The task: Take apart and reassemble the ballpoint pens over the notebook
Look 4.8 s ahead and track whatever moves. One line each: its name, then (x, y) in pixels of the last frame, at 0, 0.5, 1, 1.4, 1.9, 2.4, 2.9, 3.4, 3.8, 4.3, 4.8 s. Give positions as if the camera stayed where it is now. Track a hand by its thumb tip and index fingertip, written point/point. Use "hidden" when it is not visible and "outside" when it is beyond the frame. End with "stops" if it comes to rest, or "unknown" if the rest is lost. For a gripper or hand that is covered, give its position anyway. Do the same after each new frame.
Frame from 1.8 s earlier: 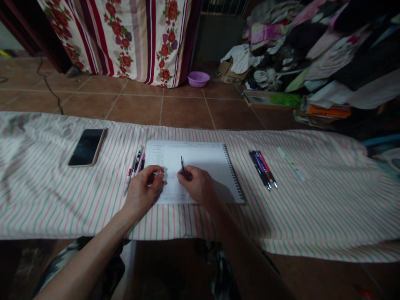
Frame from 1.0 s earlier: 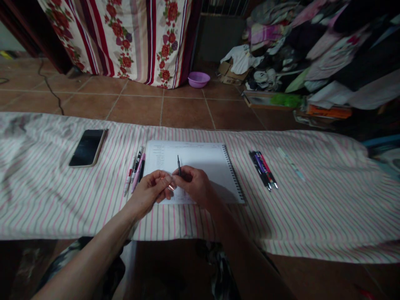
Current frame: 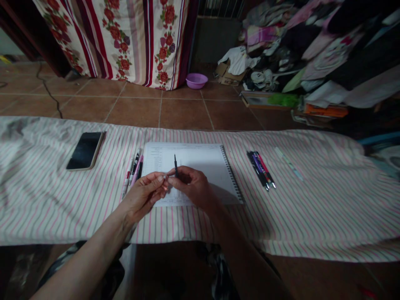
black pen refill: (176, 167) (176, 168) (181, 166) (187, 164) (190, 164) (181, 170) (181, 170) (187, 167) stops
right hand: (170, 180)/(167, 176) (170, 181)/(168, 177) (173, 175)/(172, 174) (178, 167)/(178, 170) (180, 164)/(179, 168) (169, 179)/(168, 176) (169, 179)/(167, 178) (176, 172)/(175, 173) (176, 172)/(176, 173) (175, 173)/(175, 172) (173, 175)/(171, 174)

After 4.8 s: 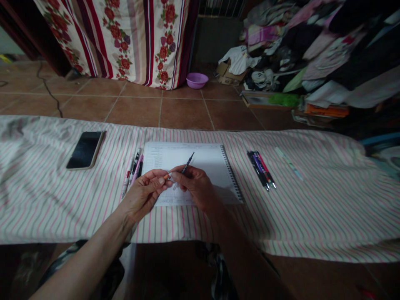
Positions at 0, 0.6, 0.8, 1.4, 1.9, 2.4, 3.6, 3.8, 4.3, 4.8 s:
black pen refill: (186, 166) (187, 166) (185, 168) (181, 174) (181, 175) (180, 175) (185, 169) stops
right hand: (173, 174)/(171, 174) (172, 174)/(171, 174) (171, 176)/(170, 174) (170, 180)/(164, 177) (169, 180)/(164, 177) (169, 181)/(164, 178) (173, 174)/(170, 175) (173, 175)/(170, 176) (171, 178)/(168, 182) (173, 174)/(169, 178)

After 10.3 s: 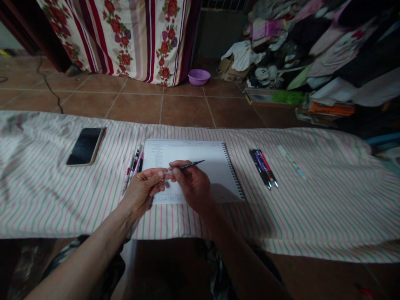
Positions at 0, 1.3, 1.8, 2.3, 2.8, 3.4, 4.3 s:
black pen refill: (186, 166) (182, 162) (187, 160) (186, 161) (184, 163) (180, 163) (174, 166)
clear pen barrel: (166, 173) (163, 172) (152, 173) (151, 173) (162, 173) (162, 176) (161, 178)
left hand: (167, 173)/(168, 172) (164, 172)/(167, 168) (164, 174)/(161, 170) (157, 173)/(155, 157) (163, 178)/(167, 167) (166, 180)/(165, 160) (165, 181)/(161, 156)
right hand: (175, 171)/(171, 165) (172, 168)/(170, 167) (173, 165)/(174, 161) (174, 166)/(172, 162) (172, 171)/(170, 167) (170, 172)/(168, 169) (166, 176)/(163, 173)

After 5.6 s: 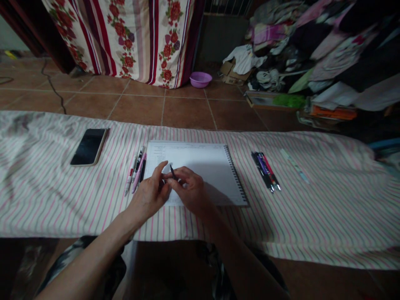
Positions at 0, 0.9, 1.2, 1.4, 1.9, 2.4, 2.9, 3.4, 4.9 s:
black pen refill: (173, 173) (180, 168) (181, 167) (182, 167) (184, 165) (194, 163) (195, 165) stops
clear pen barrel: (164, 180) (165, 177) (165, 177) (165, 177) (161, 176) (149, 165) (152, 169) (156, 169) (163, 171)
left hand: (167, 183)/(167, 162) (169, 181)/(165, 174) (169, 182)/(165, 176) (170, 182)/(165, 177) (168, 179)/(164, 177) (160, 168)/(152, 166) (153, 168)/(153, 168) (155, 170)/(157, 168) (161, 173)/(157, 172)
right hand: (170, 180)/(164, 178) (174, 175)/(169, 173) (174, 174)/(169, 172) (175, 173)/(170, 172) (176, 173)/(172, 171) (184, 165)/(178, 164) (182, 165)/(178, 165) (180, 166)/(176, 165) (183, 166)/(181, 166)

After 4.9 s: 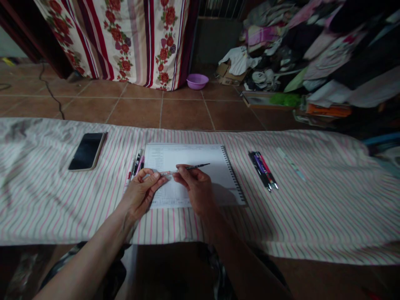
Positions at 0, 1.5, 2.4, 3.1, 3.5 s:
black pen refill: (191, 167) (189, 168) (188, 168) (187, 168) (179, 174)
clear pen barrel: (161, 173) (160, 176) (159, 177) (157, 179) (157, 182)
left hand: (158, 175)/(154, 174) (158, 180)/(160, 175) (159, 181)/(158, 178) (151, 177)/(157, 176) (159, 185)/(161, 181)
right hand: (180, 167)/(178, 167) (182, 166)/(182, 166) (181, 168)/(183, 168) (179, 169)/(180, 168) (167, 177)/(168, 175)

